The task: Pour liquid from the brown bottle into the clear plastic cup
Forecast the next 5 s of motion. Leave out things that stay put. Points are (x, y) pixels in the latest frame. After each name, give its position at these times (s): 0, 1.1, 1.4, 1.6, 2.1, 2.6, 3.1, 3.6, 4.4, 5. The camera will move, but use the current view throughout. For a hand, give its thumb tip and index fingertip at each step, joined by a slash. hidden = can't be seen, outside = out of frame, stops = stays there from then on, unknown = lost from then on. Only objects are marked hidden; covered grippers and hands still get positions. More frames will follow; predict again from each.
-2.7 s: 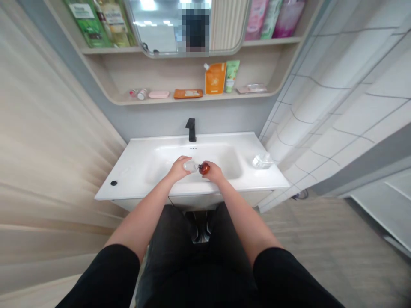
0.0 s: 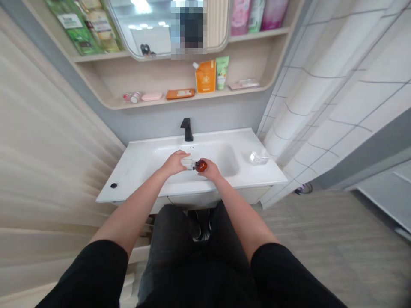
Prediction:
frosted clear plastic bottle: (187, 163) (189, 162) (189, 161) (189, 161) (191, 161) (192, 159) (192, 158) (193, 157) (196, 155) (198, 154)
left hand: (187, 169)/(191, 155) (187, 167)/(192, 154) (187, 166)/(193, 154) (187, 167)/(193, 154) (188, 165)/(196, 154) (189, 164)/(197, 153) (189, 163)/(197, 153) (189, 160)/(199, 152) (192, 156)/(201, 150) (194, 152)/(204, 149)

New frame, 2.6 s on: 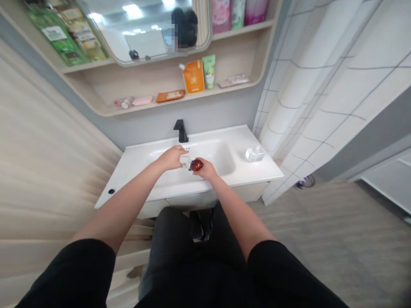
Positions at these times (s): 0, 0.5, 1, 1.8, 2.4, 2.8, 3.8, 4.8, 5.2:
frosted clear plastic bottle: (186, 160) (186, 159) (187, 158) (190, 156) (191, 155) (194, 154) (196, 154) (198, 154) (193, 152)
left hand: (183, 165)/(191, 154) (183, 164)/(191, 154) (183, 162)/(193, 153) (185, 157)/(194, 151) (186, 154)/(197, 149) (189, 154)/(198, 151) (193, 155)/(200, 152) (196, 155)/(201, 153) (188, 155)/(198, 150)

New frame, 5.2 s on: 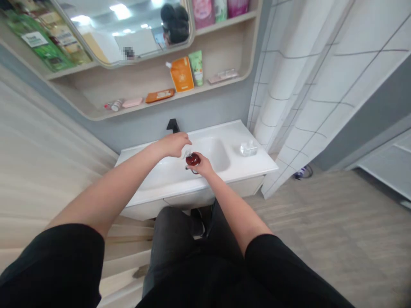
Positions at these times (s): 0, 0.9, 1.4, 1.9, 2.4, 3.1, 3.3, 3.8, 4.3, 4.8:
frosted clear plastic bottle: (186, 151) (102, 191) (107, 188) stops
white pump head with tube: hidden hidden (100, 189) (111, 182) (88, 180) (105, 180) (110, 183) (116, 183) (117, 181) (119, 182)
left hand: (181, 154)/(191, 148) (128, 190)/(114, 188) (101, 186)/(103, 183) (117, 176)/(111, 180) (90, 181)/(88, 179) (110, 182)/(109, 179) (119, 182)/(115, 182) (123, 182)/(116, 180) (120, 182)/(119, 181) (125, 182)/(121, 180)

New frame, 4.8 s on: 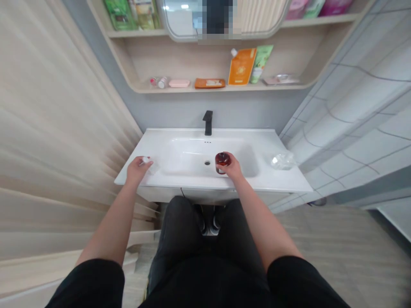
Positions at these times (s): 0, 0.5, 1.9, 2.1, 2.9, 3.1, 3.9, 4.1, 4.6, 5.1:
frosted clear plastic bottle: (152, 167) (152, 167) (152, 167) (152, 167) (152, 167) (152, 167) (152, 167) (152, 167) (152, 167) (149, 157)

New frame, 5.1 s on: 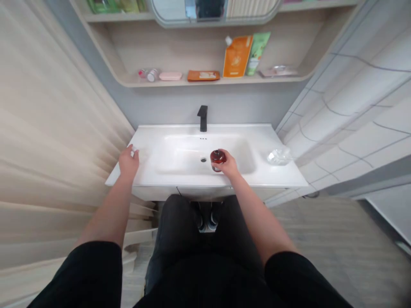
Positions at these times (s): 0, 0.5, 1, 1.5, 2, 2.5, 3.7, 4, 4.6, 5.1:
brown bottle with white label: (218, 159) (223, 157) (294, 172) (309, 172) (295, 161) (286, 160) stops
white pump head with tube: (133, 152) (134, 148) (135, 144) stops
clear square plastic bottle: (278, 157) (278, 157) (278, 157) (284, 158) (235, 158) (210, 183) (197, 206) (195, 207) (200, 206) (200, 205)
white pump cap with tube: (286, 152) (286, 152) (286, 152) (291, 154) (239, 153) (208, 176) (195, 200) (192, 205) (198, 204) (197, 201)
left hand: (138, 151)/(133, 146) (151, 151)/(147, 143) (219, 158)/(221, 151) (286, 167)/(282, 148) (239, 167)/(232, 153) (213, 191)/(204, 173) (199, 205)/(194, 172) (195, 206)/(193, 174) (205, 211)/(202, 176) (202, 200)/(198, 176)
right hand: (211, 164)/(218, 151) (216, 161)/(224, 147) (284, 172)/(298, 160) (298, 172)/(311, 162) (284, 163)/(297, 153) (252, 178)/(253, 168) (196, 213)/(201, 187) (194, 217)/(198, 190) (198, 217)/(201, 189) (199, 216)/(202, 190)

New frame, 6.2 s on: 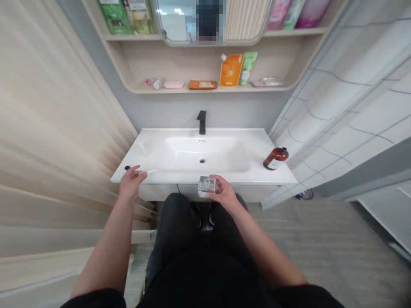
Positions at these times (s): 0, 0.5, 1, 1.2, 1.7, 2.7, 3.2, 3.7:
brown bottle with white label: (275, 158) (275, 158) (275, 158) (275, 158) (277, 158) (213, 157) (211, 160) (210, 161)
clear square plastic bottle: (207, 187) (208, 185) (202, 182) (200, 179) (183, 172) (192, 153) (195, 156) (196, 159)
white pump cap with tube: (139, 173) (143, 164) stops
left hand: (148, 172)/(141, 167) (147, 164)/(140, 161) (199, 194)/(196, 171) (203, 189)/(198, 171) (188, 180)/(178, 165) (195, 161)/(189, 149) (198, 163)/(192, 152) (198, 166)/(194, 153)
right hand: (205, 195)/(209, 178) (206, 193)/(211, 176) (202, 192)/(205, 173) (199, 191)/(203, 168) (266, 163)/(290, 156) (210, 166)/(212, 154) (210, 169)/(209, 156) (211, 170)/(208, 156)

